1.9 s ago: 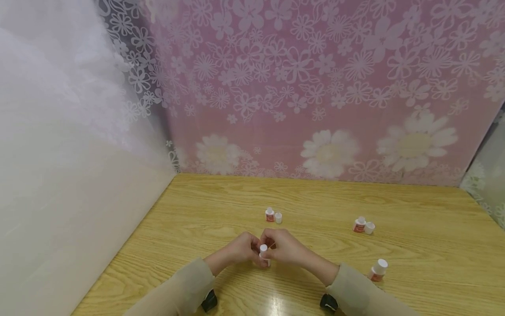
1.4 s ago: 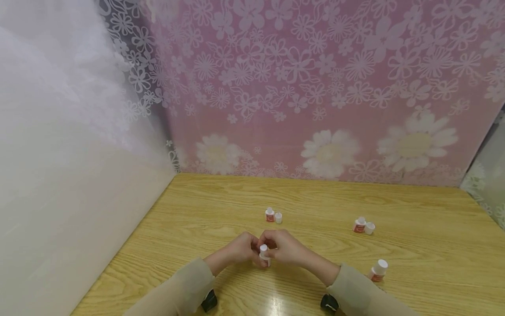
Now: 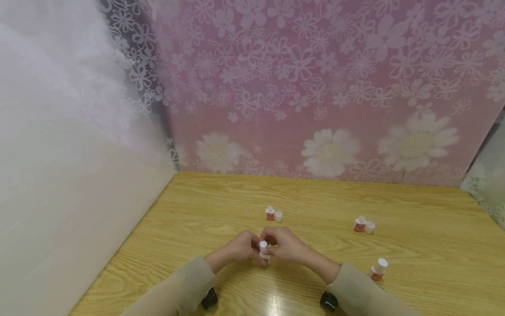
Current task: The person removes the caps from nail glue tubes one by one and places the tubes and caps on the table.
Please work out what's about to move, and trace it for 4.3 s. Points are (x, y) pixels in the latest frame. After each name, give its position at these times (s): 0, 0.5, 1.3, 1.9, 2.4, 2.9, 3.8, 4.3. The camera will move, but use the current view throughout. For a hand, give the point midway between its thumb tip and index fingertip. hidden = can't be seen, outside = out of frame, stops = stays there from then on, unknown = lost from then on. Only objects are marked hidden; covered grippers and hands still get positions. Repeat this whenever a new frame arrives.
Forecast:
white nail glue cap with brush: (264, 246) (264, 241) (265, 239) (267, 239) (269, 236) (277, 230) (292, 229) (293, 229)
right hand: (267, 248) (267, 243) (269, 241) (270, 241) (271, 236) (281, 229) (297, 229) (300, 233)

